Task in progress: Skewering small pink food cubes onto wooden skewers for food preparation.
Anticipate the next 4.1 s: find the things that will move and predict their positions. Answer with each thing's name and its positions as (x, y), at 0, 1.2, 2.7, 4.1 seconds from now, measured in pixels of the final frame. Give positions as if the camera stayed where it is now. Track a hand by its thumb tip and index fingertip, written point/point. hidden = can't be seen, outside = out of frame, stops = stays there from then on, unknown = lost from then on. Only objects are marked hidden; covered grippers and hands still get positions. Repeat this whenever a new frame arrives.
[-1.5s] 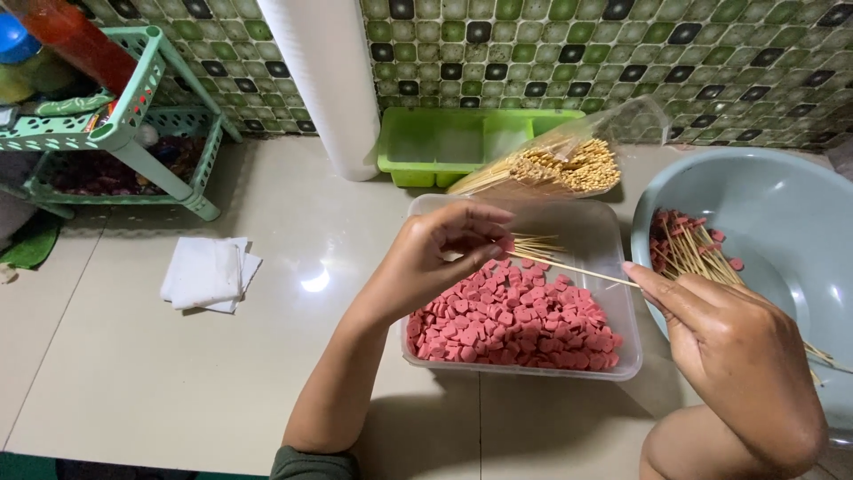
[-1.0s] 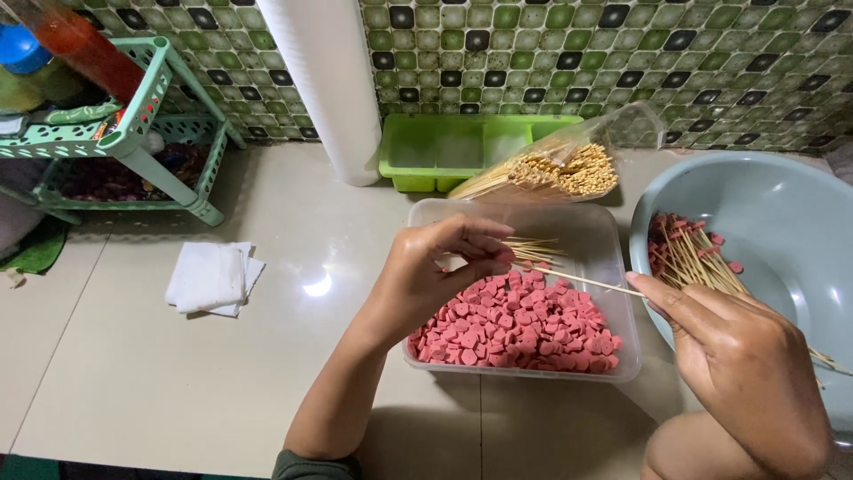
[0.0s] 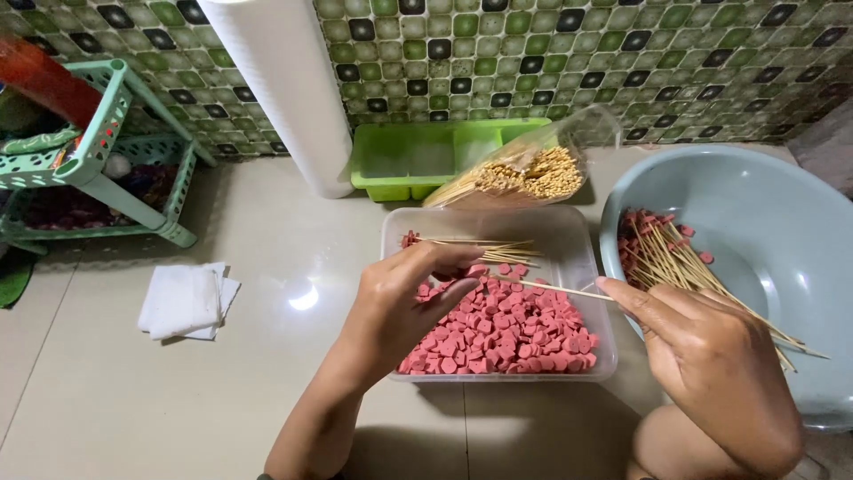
wooden skewer: (593, 296) (514, 248) hidden hidden
small pink food cube: (477, 272) (441, 246) hidden hidden
left hand: (480, 286)/(479, 257) (435, 281)/(429, 224) (447, 301)/(447, 256) (418, 296)/(428, 306)
right hand: (652, 315)/(603, 280) (548, 248)/(529, 258) (537, 167)/(536, 160) (628, 302)/(595, 280)

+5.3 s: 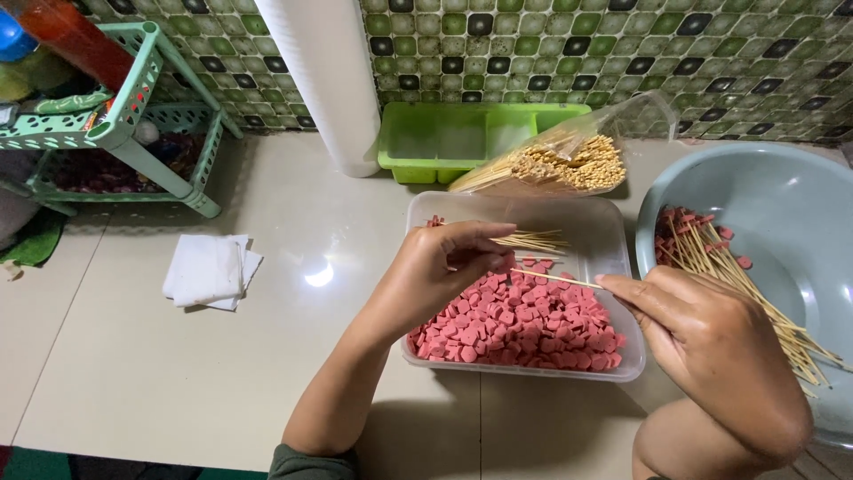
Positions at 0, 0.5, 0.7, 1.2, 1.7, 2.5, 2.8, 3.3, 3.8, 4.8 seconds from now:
clear plastic bag of wooden skewers: (562, 159) (562, 159) (562, 159) (562, 159) (562, 159) (562, 159) (562, 159) (542, 155) (540, 143) (532, 155)
wooden skewer: (590, 285) (582, 286) (582, 282) (581, 285) (496, 241) hidden hidden hidden hidden hidden
small pink food cube: (505, 264) (515, 270) (514, 267) (515, 271) (447, 243) hidden hidden hidden hidden hidden
left hand: (497, 265)/(513, 229) (513, 280)/(520, 234) (511, 293)/(521, 241) (508, 290)/(515, 260) (463, 259)/(466, 213) (475, 275)/(471, 234) (479, 279)/(476, 239) (479, 277)/(476, 240) (431, 236)/(407, 214) (397, 219)/(387, 212)
right hand: (639, 306)/(604, 283) (625, 309)/(594, 283) (631, 307)/(597, 282) (606, 302)/(591, 287) (536, 253)/(533, 261) (544, 193)/(532, 204) (590, 156)/(582, 148) (559, 162)/(553, 153) (490, 170)/(493, 168) (610, 107)/(604, 116)

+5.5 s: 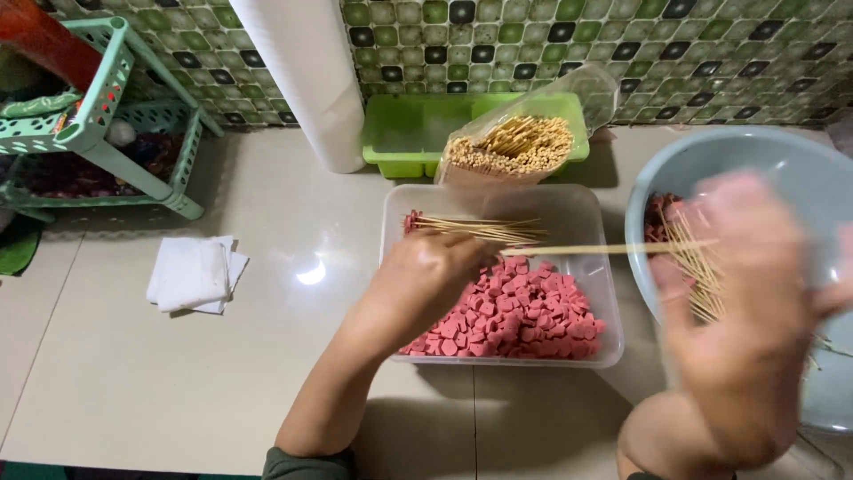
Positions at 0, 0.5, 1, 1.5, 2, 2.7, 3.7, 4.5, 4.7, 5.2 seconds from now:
wooden skewer: (613, 248) (620, 270) (611, 278) (587, 261) (585, 268) (564, 270) hidden hidden hidden hidden
small pink food cube: hidden hidden hidden (496, 240) (485, 244) (498, 259) hidden hidden hidden hidden
left hand: (486, 258)/(497, 251) (455, 295)/(476, 306) (468, 285)/(477, 308) (488, 261)/(497, 229) (479, 261)/(491, 235) (493, 277)/(499, 249) (443, 279)/(447, 206) (441, 274)/(453, 225) (430, 266)/(447, 226) (434, 270)/(447, 235)
right hand: (658, 266)/(683, 213) (662, 294)/(636, 276) (642, 297)/(624, 283) (654, 288)/(603, 254) (651, 286)/(599, 263) (622, 293)/(578, 264) (474, 223)/(475, 232) (536, 141)/(534, 141) (547, 143)/(545, 151) (513, 120)/(505, 112)

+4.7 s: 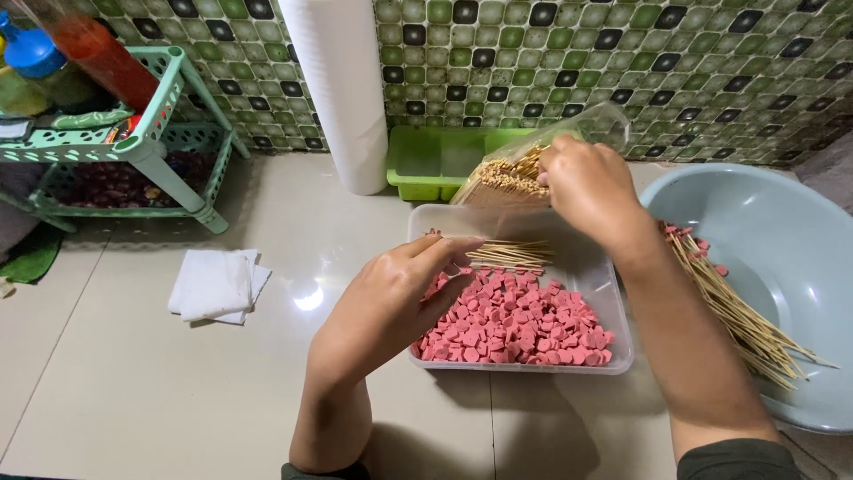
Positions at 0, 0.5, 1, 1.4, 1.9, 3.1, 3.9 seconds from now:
wooden skewer: hidden hidden (656, 217) (660, 274) (660, 301) (671, 318) (683, 324)
left hand: (466, 279)/(482, 244) (470, 282)/(483, 251) (497, 277)/(497, 213) (516, 294)/(520, 292) (473, 278)/(471, 289) (486, 277)/(487, 286) (502, 275)/(513, 271)
right hand: (553, 179)/(551, 186) (524, 158)/(517, 151) (834, 204)/(793, 233) (680, 295)/(678, 265) (712, 314)/(661, 289) (718, 324)/(664, 298) (724, 327)/(671, 305)

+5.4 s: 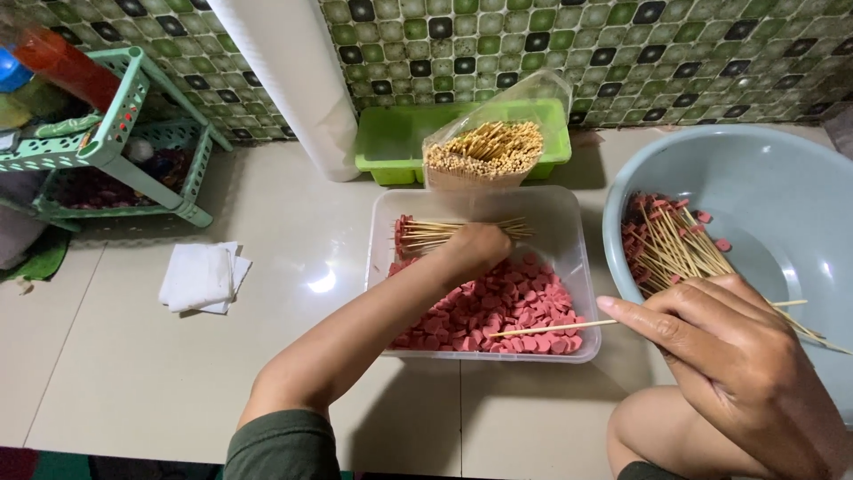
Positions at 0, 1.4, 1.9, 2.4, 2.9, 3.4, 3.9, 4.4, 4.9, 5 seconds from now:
wooden skewer: (616, 321) (593, 262) (595, 259) (594, 271) (587, 279) (581, 278) (550, 225) hidden hidden hidden
small pink food cube: hidden (492, 242) (488, 244) (484, 256) (492, 268) (477, 273) hidden hidden hidden hidden
left hand: (507, 260)/(495, 267) (480, 243)/(493, 224) (477, 258)/(488, 223) (481, 273)/(486, 239) (495, 284)/(489, 259) (482, 290)/(475, 260) (391, 282)/(367, 220) (373, 299)/(355, 236) (379, 299)/(366, 245) (381, 298)/(366, 247)
right hand: (666, 326)/(607, 297) (632, 275)/(590, 247) (641, 276)/(590, 243) (655, 297)/(591, 256) (651, 302)/(585, 264) (612, 294)/(580, 270) (486, 235)/(482, 237) (462, 221)/(460, 225) (502, 136)/(503, 121) (502, 137)/(504, 123)

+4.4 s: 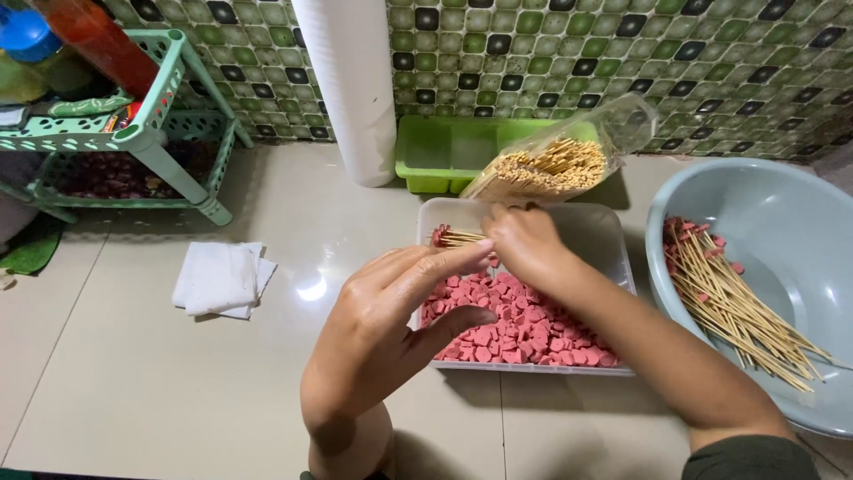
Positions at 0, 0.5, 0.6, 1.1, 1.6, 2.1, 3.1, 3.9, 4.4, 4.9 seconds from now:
wooden skewer: hidden hidden hidden hidden (686, 276) (648, 318) (716, 324) (643, 284) (627, 284) (612, 290)
small pink food cube: hidden hidden hidden hidden hidden hidden hidden (545, 251) (533, 263) (536, 280)
left hand: (492, 316)/(488, 251) (497, 315)/(497, 260) (498, 314)/(497, 262) (497, 314)/(502, 262) (527, 311)/(529, 248) (557, 319)/(554, 315) (492, 267)/(510, 265) (541, 266)/(556, 233) (536, 282)/(538, 254) (541, 296)/(541, 271)
right hand: (497, 237)/(495, 240) (554, 157)/(555, 143) (553, 158)/(555, 144) (566, 151)/(550, 146) outside/(823, 284) (708, 338)/(664, 309) (792, 343)/(719, 309) (699, 306)/(654, 274) (700, 311)/(640, 275) (670, 311)/(622, 279)

